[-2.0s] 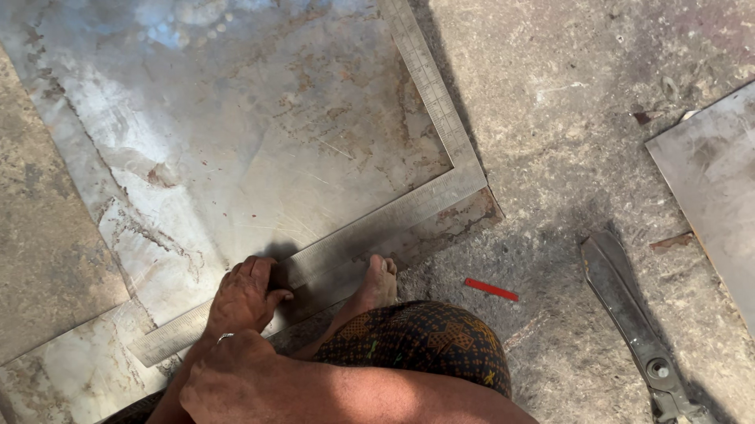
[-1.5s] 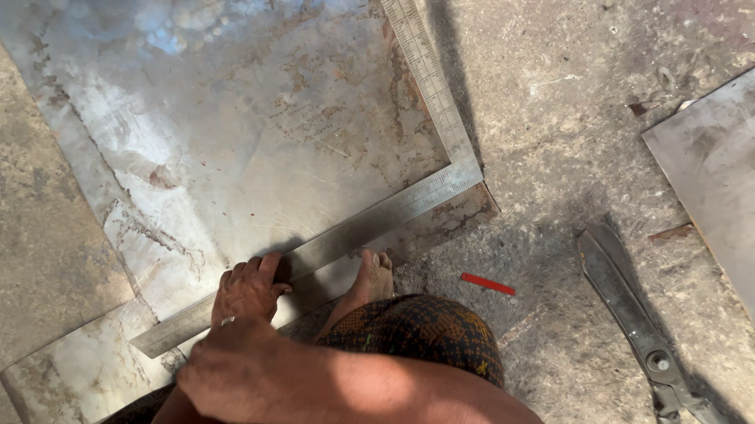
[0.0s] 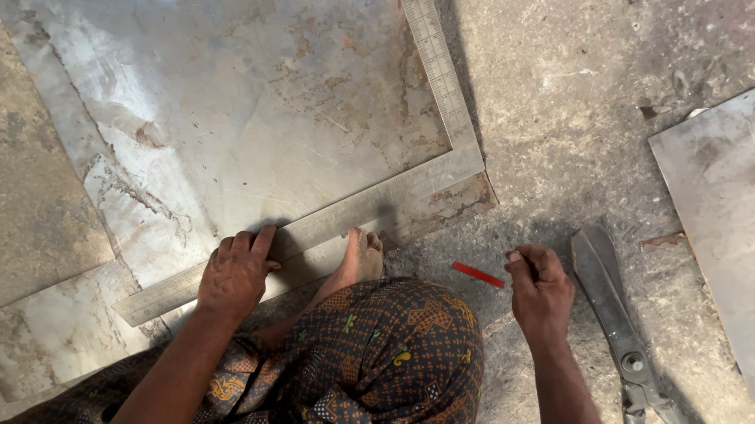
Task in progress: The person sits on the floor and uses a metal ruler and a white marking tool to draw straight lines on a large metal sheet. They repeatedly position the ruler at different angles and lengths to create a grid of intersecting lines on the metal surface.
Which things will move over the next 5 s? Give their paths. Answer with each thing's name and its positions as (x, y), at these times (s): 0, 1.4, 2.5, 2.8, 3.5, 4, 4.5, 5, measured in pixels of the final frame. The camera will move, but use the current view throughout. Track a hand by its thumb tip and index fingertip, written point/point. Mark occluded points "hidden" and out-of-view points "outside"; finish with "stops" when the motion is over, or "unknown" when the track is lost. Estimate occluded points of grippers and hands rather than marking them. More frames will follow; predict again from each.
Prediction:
small white marking chalk: (516, 253) hidden (492, 197) (477, 180) (474, 178) (477, 182) (469, 199) (477, 187)
right hand: (516, 257)/(516, 253) (517, 262)/(519, 259) (497, 200)/(498, 195) (482, 186)/(482, 183) (481, 185)/(478, 182) (491, 191)/(484, 189) (475, 202)/(474, 195) (481, 194)/(483, 189)

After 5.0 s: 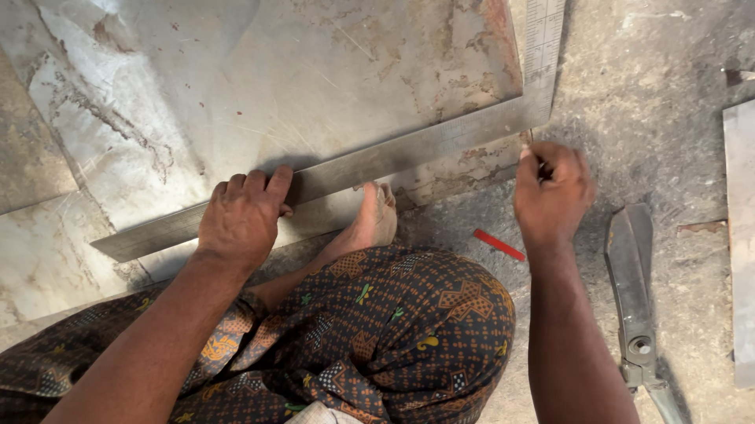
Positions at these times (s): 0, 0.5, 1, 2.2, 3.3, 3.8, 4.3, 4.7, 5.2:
L-shaped steel square ruler: (409, 151) (412, 149) (416, 148) (414, 147) (417, 148) (416, 148) (413, 148) (427, 139) (428, 143)
small white marking chalk: (525, 147) (527, 134) (529, 132) (529, 132) (519, 136) (510, 144) (496, 145) stops
right hand: (528, 155)/(531, 150) (532, 142)/(533, 137) (533, 143)/(533, 142) (538, 140)/(536, 132) (526, 145)/(523, 145) (518, 153)/(516, 150) (502, 154)/(504, 147) (501, 159)/(506, 152) (504, 158)/(507, 155)

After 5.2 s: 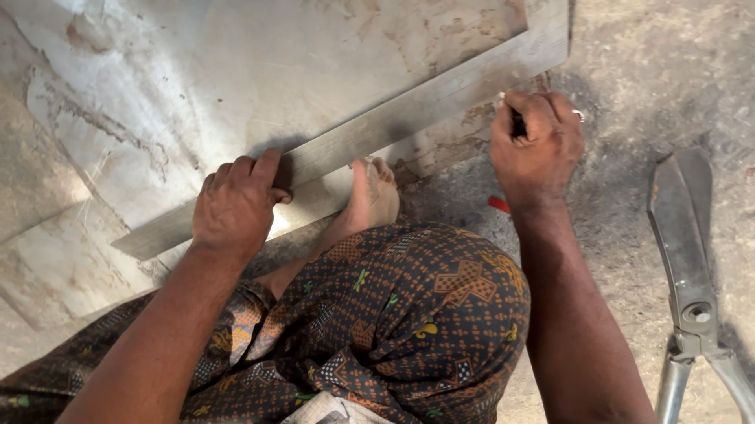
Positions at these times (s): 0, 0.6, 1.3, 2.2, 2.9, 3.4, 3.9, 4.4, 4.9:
L-shaped steel square ruler: (425, 106) (416, 112) (423, 97) (433, 46) (396, 83) (398, 77) (423, 63) (426, 66) (425, 71)
small white marking chalk: (501, 97) (499, 97) hidden hidden (499, 53) (494, 50) (505, 47) (502, 53) (499, 57)
left hand: (287, 195)/(270, 155) (286, 191)/(268, 156) (286, 199)/(265, 161) (302, 133)/(291, 116) (297, 160)/(280, 134) (297, 160)/(277, 132) (301, 156)/(278, 125) (299, 155)/(272, 138) (296, 153)/(273, 137)
right hand: (509, 107)/(510, 102) (510, 113)/(507, 109) (592, 258)/(602, 254) (615, 269)/(633, 239) (507, 60)/(508, 47) (505, 57)/(503, 51) (511, 55)/(515, 46) (509, 62)/(515, 54) (507, 66)/(508, 60)

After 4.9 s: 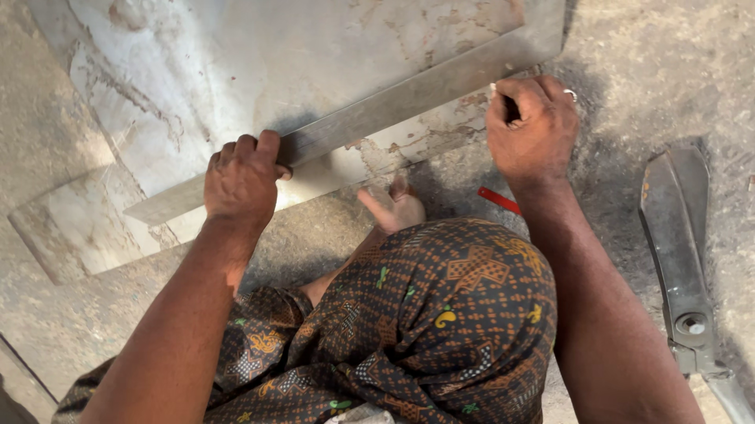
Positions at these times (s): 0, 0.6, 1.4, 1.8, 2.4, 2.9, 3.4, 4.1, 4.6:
L-shaped steel square ruler: (419, 94) (400, 103) (347, 113) (355, 108) (330, 118) (337, 132) (348, 125) (362, 121) (350, 124)
small white marking chalk: (493, 87) (526, 22) (477, 21) outside hidden hidden hidden hidden hidden
left hand: (286, 170)/(263, 153) (283, 180)/(264, 158) (243, 187)/(218, 164) (247, 183)/(222, 164) (269, 173)/(258, 152) (258, 179)/(254, 157) (249, 194)/(243, 177) (250, 207)/(225, 188) (251, 202)/(230, 181)
right hand: (500, 96)/(501, 91) (543, 31)/(535, 21) (484, 25)/(484, 17) outside outside (291, 270)/(293, 251) (303, 373)/(296, 365) (300, 348)/(305, 326) (304, 255)/(303, 248)

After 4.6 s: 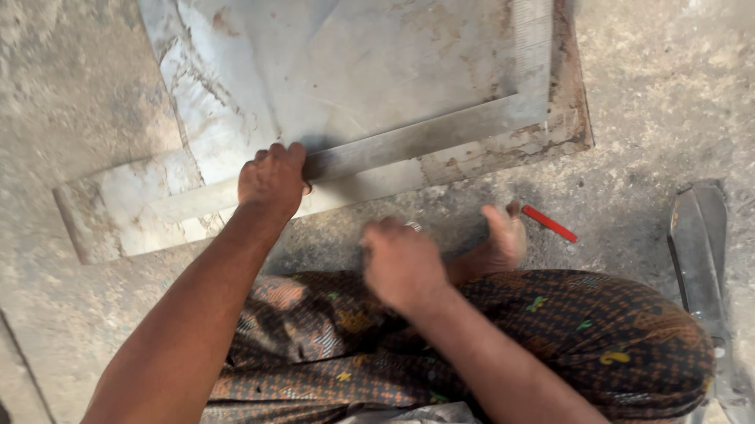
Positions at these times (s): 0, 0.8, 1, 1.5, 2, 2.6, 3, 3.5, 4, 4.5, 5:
L-shaped steel square ruler: (425, 138) (408, 138) (408, 140) (408, 139) (408, 138) (424, 134) (430, 132) (414, 134) (408, 134) stops
small white marking chalk: hidden (404, 161) (404, 160) (408, 165) (388, 165) (387, 164) (385, 164) (390, 167) (371, 167) (381, 176) (366, 167)
left hand: (307, 187)/(292, 161) (297, 179)/(295, 160) (298, 180)/(296, 160) (302, 179)/(299, 158) (302, 179)/(298, 156) (301, 176)/(294, 158) (291, 176)/(285, 159) (289, 172)/(286, 155) stops
right hand: (373, 246)/(370, 240) (409, 167)/(409, 163) (410, 168)/(409, 166) (414, 172)/(412, 169) (395, 171)/(393, 169) (390, 169)/(393, 167) (389, 169)/(393, 170) (396, 177)/(398, 175) (379, 172)/(376, 172) (392, 176)/(388, 176) (374, 171)/(372, 172)

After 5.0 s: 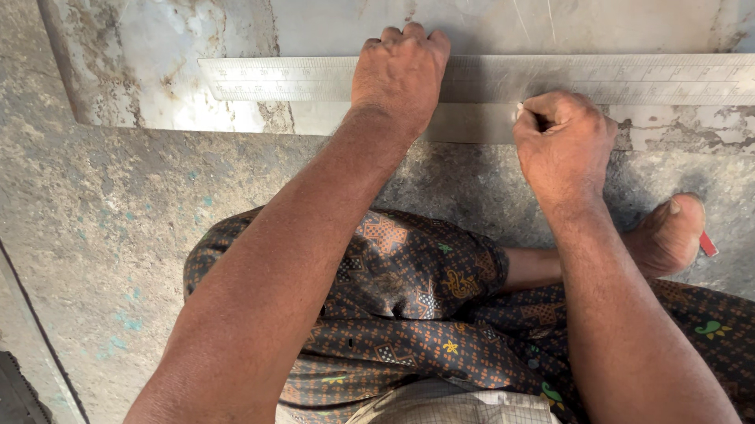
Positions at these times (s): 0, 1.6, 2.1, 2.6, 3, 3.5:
L-shaped steel square ruler: (596, 80) (605, 80) (595, 75) (615, 74) (622, 73) (589, 79)
left hand: (409, 79)/(416, 58) (431, 73)/(434, 53) (436, 72)/(440, 56) (441, 102)/(441, 60) (434, 105)/(424, 64) (455, 110)/(435, 51)
right hand: (528, 115)/(526, 115) outside unknown

